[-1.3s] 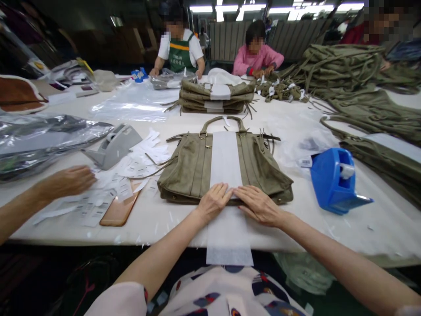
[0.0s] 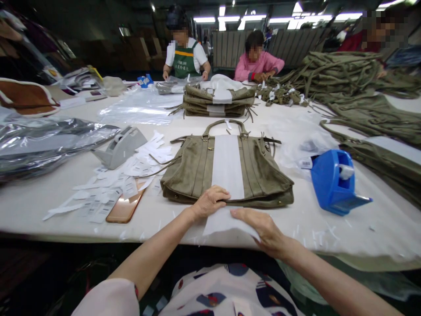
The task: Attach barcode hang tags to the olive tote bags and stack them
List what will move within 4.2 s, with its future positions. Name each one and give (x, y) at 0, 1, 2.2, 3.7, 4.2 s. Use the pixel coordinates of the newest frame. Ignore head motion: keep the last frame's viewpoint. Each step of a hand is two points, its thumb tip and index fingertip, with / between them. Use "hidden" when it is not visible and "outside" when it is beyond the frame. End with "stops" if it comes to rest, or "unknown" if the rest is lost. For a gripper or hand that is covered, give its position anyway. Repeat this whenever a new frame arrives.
white wrapping strip: (228, 186) (227, 169) stops
left hand: (226, 201)/(230, 200) (232, 187)/(231, 183) (231, 187)/(232, 180) stops
right hand: (244, 227)/(231, 217) (229, 173)/(232, 182) (369, 175)/(366, 181) (236, 171)/(237, 172) (234, 169)/(237, 164)

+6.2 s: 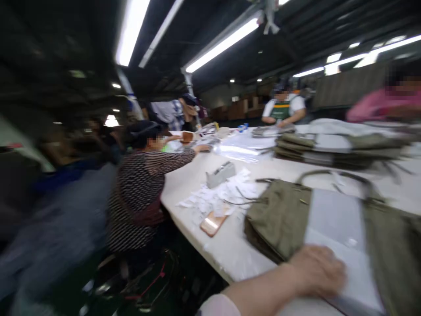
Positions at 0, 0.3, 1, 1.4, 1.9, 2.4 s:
white wrapping strip: hidden (342, 236) (340, 235) (334, 234) stops

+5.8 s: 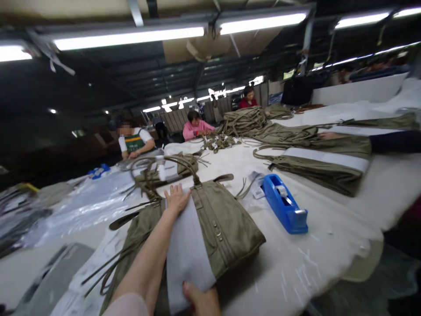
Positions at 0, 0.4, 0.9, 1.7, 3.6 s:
olive tote bag: (187, 244) (193, 241) (200, 247) (189, 261) (211, 253)
white wrapping strip: (186, 248) (192, 241) (190, 251) (185, 266) (216, 252)
left hand: (187, 190)/(180, 185) (199, 207)/(194, 201) (179, 297)/(179, 272) outside/(114, 311) (152, 250)/(156, 244)
right hand: (185, 282)/(190, 266) (189, 281)/(196, 266) outside outside/(128, 312) unknown

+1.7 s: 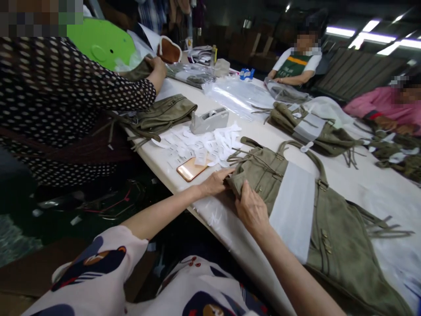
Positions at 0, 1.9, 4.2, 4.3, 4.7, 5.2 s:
olive tote bag: (303, 215) (298, 225) (328, 228) (329, 230) (331, 227) (304, 220)
white wrapping strip: (293, 211) (307, 233) (317, 220) (320, 225) (331, 227) (305, 221)
left hand: (233, 188)/(238, 171) (261, 167)/(264, 166) (248, 193)/(249, 180) (244, 190)/(245, 177) (267, 204)/(269, 186) unknown

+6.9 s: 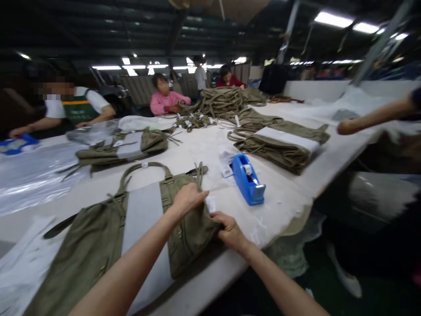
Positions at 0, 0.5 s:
olive tote bag: (135, 241) (153, 243)
white wrapping strip: (145, 237) (150, 251)
left hand: (204, 195)/(197, 198) (189, 195)/(189, 201)
right hand: (214, 234)/(207, 230) (216, 215)/(206, 207)

